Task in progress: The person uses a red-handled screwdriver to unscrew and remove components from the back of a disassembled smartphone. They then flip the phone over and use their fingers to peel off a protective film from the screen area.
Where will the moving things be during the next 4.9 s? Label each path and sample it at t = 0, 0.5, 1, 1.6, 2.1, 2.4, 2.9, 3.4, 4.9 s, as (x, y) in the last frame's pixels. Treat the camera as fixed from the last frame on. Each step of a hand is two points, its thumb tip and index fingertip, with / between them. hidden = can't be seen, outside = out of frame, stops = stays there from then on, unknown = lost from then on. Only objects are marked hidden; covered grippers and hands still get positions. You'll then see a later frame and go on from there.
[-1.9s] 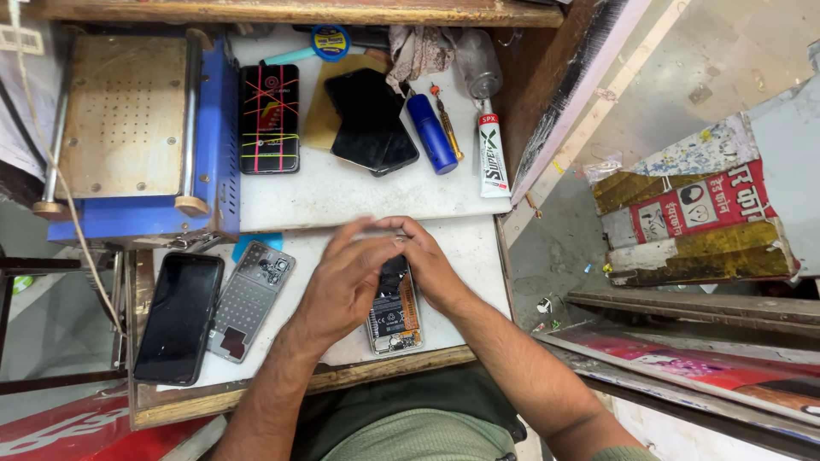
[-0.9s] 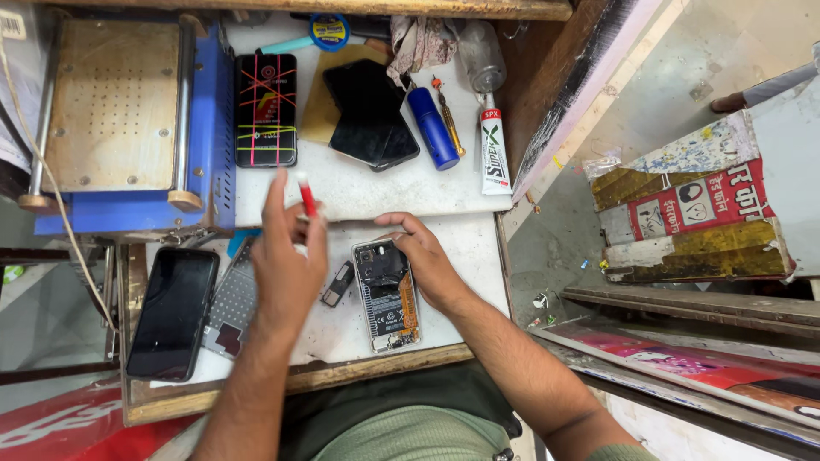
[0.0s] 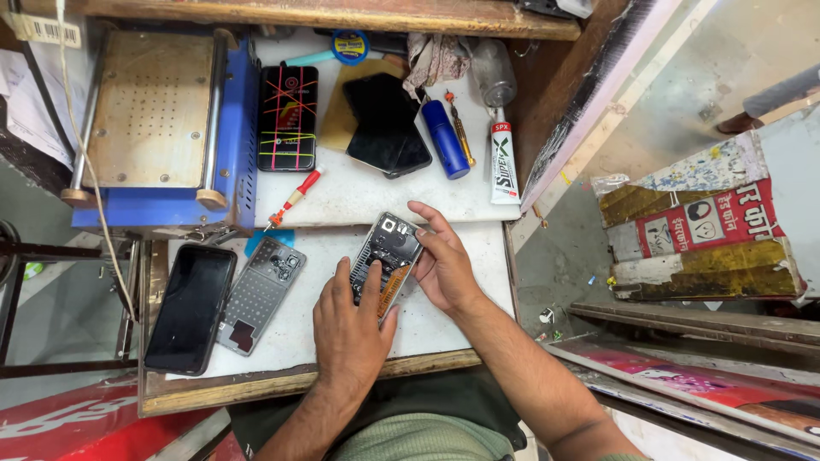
disassembled smartphone chassis: (383, 264) (359, 281) (368, 293) (368, 294) (348, 286) (364, 286) (370, 287) (357, 290) (353, 289)
left hand: (396, 311)/(375, 263) (314, 296)/(373, 279) (326, 309)/(379, 285) (331, 315)/(374, 283) (337, 320)/(351, 271) (373, 323)/(367, 279) (376, 321)/(376, 279) (363, 319)/(366, 279) (354, 317)/(356, 276)
right hand: (420, 231)/(407, 204) (416, 221)/(400, 201) (409, 255)/(397, 224) (397, 324)/(393, 260) (406, 318)/(395, 305) (396, 316)/(395, 304) (400, 313)/(401, 307) (392, 312)/(391, 308) (416, 320)/(403, 311)

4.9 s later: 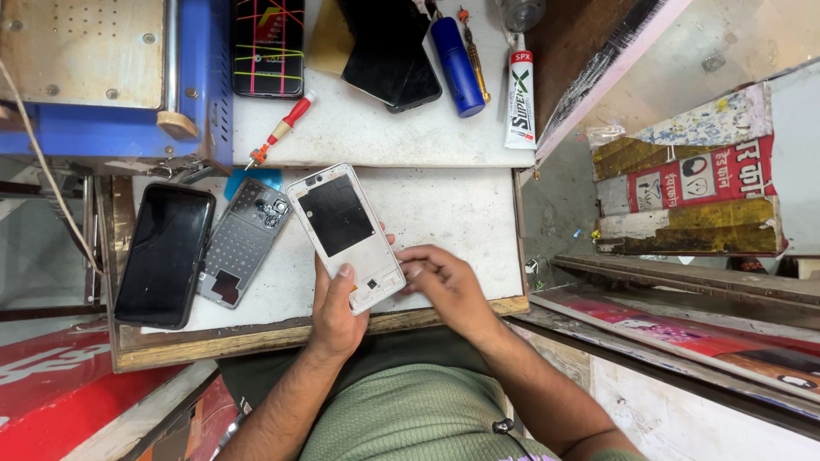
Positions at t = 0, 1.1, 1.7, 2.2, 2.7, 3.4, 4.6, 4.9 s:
disassembled smartphone chassis: (346, 238) (419, 255) (379, 255) (401, 227) (413, 217) (390, 233) (388, 240) (386, 240)
left hand: (349, 269)/(349, 224) (370, 268)/(377, 250) (329, 295)/(330, 260) outside outside/(376, 460) (179, 208)/(169, 213) (343, 201)/(334, 194) (337, 197)/(329, 189)
right hand: (413, 272)/(398, 262) (443, 245)/(418, 193) (427, 249)/(399, 218) (447, 235)/(428, 197) (454, 230)/(446, 191) (428, 245)/(406, 205) (415, 262)/(398, 221) (415, 263)/(398, 222)

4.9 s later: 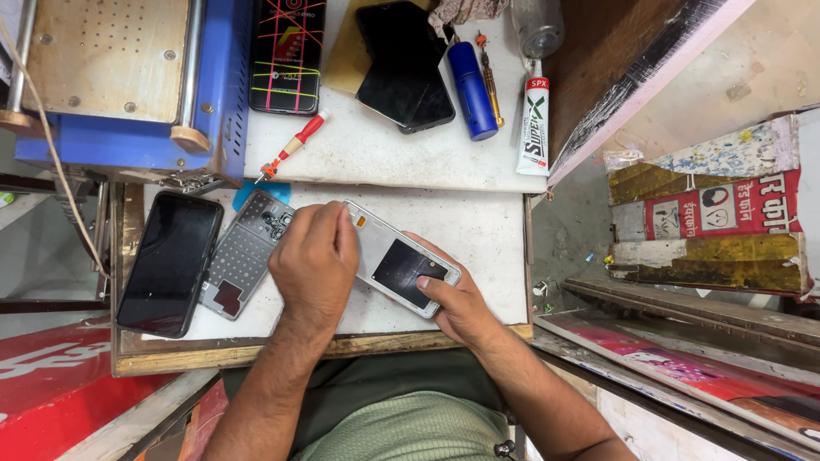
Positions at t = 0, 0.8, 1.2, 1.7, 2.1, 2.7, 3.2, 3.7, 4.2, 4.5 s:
left hand: (345, 212)/(338, 205) (369, 217)/(363, 211) (294, 237)/(299, 220) (242, 268)/(238, 266) (292, 269)/(287, 257) (365, 231)/(363, 221) (386, 239)/(381, 229) (436, 278)/(432, 268) (378, 235)/(378, 231) (400, 252)/(397, 250)
right hand: (419, 283)/(405, 239) (421, 280)/(406, 236) (436, 272)/(410, 238) (435, 274)/(409, 239) (423, 275)/(402, 236) (412, 282)/(396, 233) (410, 287)/(398, 237) (399, 284)/(402, 230) (407, 293)/(400, 242) (402, 291)/(399, 240)

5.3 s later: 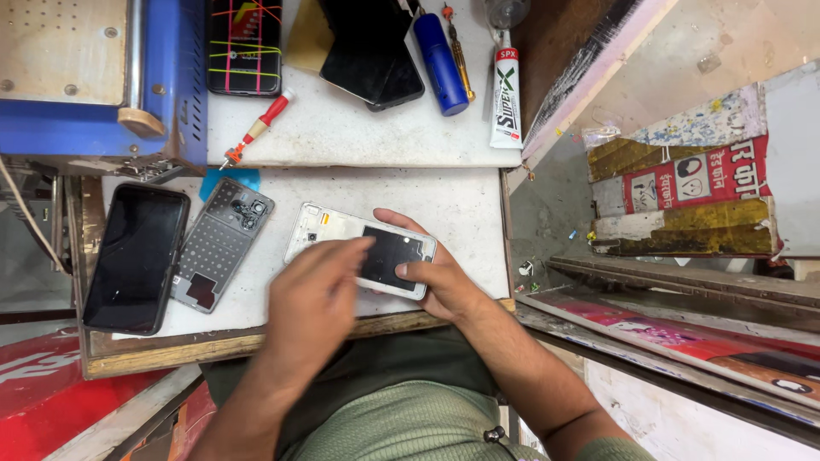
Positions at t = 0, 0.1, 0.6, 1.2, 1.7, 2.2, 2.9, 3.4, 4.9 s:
disassembled smartphone chassis: (361, 251) (365, 247) (367, 239) (343, 229) (352, 254) (340, 252) (333, 244) (334, 242) (354, 290)
left hand: (355, 261)/(362, 242) (302, 263)/(301, 248) (321, 298)/(326, 293) (338, 246)/(337, 238) (341, 238)/(348, 223) (363, 241)/(365, 226) (396, 256)/(398, 252) (387, 254)/(383, 244) (361, 265)/(361, 257)
right hand: (400, 274)/(378, 215) (404, 269)/(379, 214) (409, 262)/(389, 208) (401, 264)/(378, 234) (413, 230)/(383, 242) (386, 247)/(367, 243) (371, 281)/(363, 240) (372, 274)/(364, 239) (394, 267)/(378, 266)

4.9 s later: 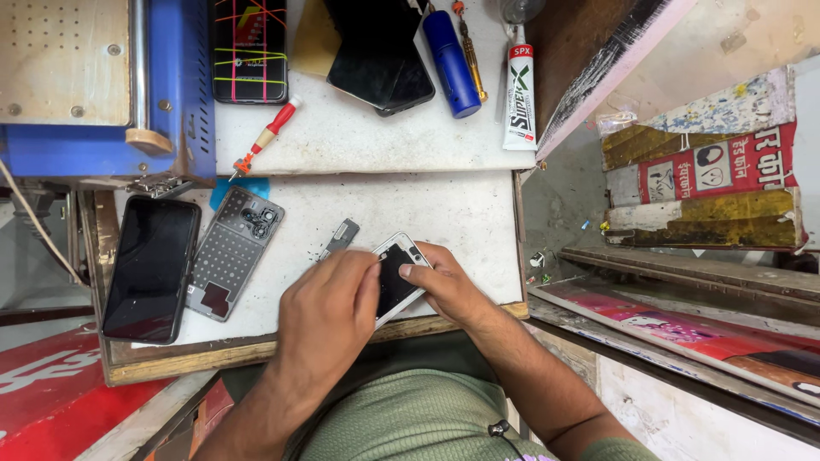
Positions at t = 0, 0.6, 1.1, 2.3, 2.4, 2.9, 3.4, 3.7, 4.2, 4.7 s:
left hand: (372, 272)/(372, 264) (386, 253)/(389, 238) (393, 258)/(398, 244) (395, 261)/(399, 246) (395, 261)/(399, 246) (393, 257)/(395, 244) (393, 252)/(394, 241) (397, 256)/(398, 245) (394, 249)/(393, 238) (398, 252)/(398, 244)

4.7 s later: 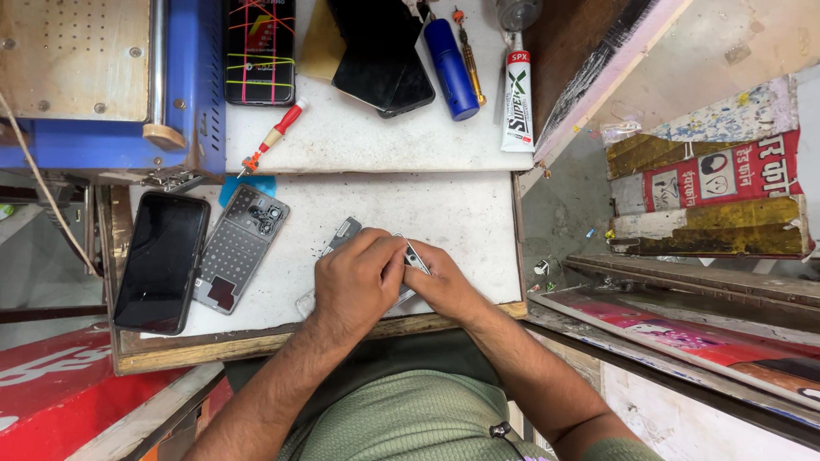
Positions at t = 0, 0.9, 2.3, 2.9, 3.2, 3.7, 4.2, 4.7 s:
disassembled smartphone chassis: (363, 283) (362, 283) (385, 224) (371, 246) (362, 249) (373, 257) stops
left hand: (400, 251)/(399, 242) (388, 243)/(386, 238) (313, 283)/(316, 281) (350, 285)/(344, 280) (350, 269)/(344, 266) (367, 250)/(371, 235) (381, 253)/(385, 240) (381, 254)/(386, 242)
right hand: (403, 269)/(386, 256) (401, 271)/(384, 254) (412, 271)/(410, 220) (412, 271)/(398, 245) (411, 269)/(389, 231) stops

